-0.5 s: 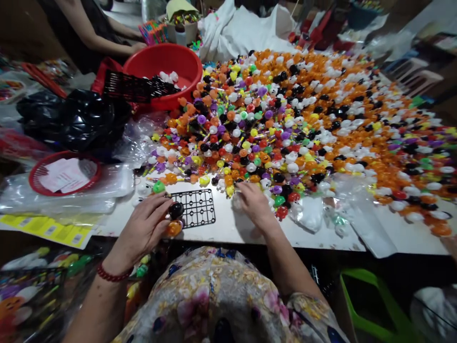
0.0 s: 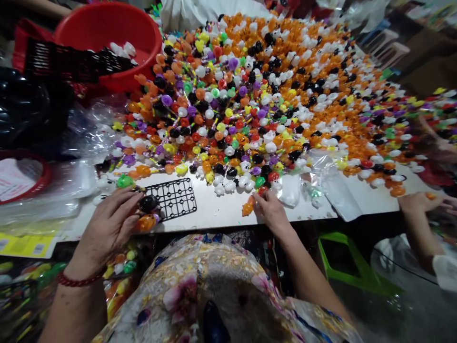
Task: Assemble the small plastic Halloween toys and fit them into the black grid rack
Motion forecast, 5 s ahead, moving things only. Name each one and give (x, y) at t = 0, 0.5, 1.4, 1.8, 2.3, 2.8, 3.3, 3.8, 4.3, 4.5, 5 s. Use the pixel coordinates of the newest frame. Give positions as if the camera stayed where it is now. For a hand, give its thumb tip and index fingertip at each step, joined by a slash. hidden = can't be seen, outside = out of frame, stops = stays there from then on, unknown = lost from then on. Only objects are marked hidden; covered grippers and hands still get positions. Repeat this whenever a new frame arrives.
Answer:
black grid rack with toys: (167, 201) (166, 201) (158, 201) (162, 202) (168, 205) (174, 205) (165, 210) (157, 210) (156, 194) stops
orange pumpkin toy: (248, 207) (201, 185) (164, 181) (166, 193) (162, 201) (158, 199) (154, 197) (148, 195) (150, 182) stops
small orange-headed toy stick: hidden hidden hidden hidden hidden hidden hidden hidden (219, 155) (216, 171) (201, 190)
left hand: (135, 215)/(144, 194) (136, 215)/(145, 193) (130, 221)/(140, 194) (124, 228)/(141, 193) (140, 224)/(144, 187) (160, 212)/(166, 191) (160, 214)/(159, 190) (203, 230)/(211, 218) (188, 208)/(193, 194) (189, 204)/(194, 187) (207, 197)/(205, 199)
right hand: (258, 203)/(250, 196) (206, 196)/(204, 196) (154, 194)/(156, 195) (163, 199)/(158, 197) (163, 206)/(155, 204) (163, 202)/(156, 203) (167, 197)/(160, 192) (214, 150)/(211, 150) (222, 158)/(219, 154) (219, 173)/(217, 167) (247, 193)/(241, 181)

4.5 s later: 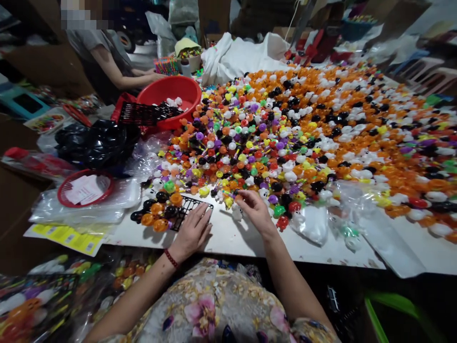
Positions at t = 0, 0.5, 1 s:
small orange-headed toy stick: (234, 196) (219, 213) (220, 209)
left hand: (207, 225)/(213, 209) (225, 220)/(222, 223) (225, 213)/(223, 217)
right hand: (237, 199)/(236, 192) (264, 221)/(258, 208) (263, 204)/(259, 196)

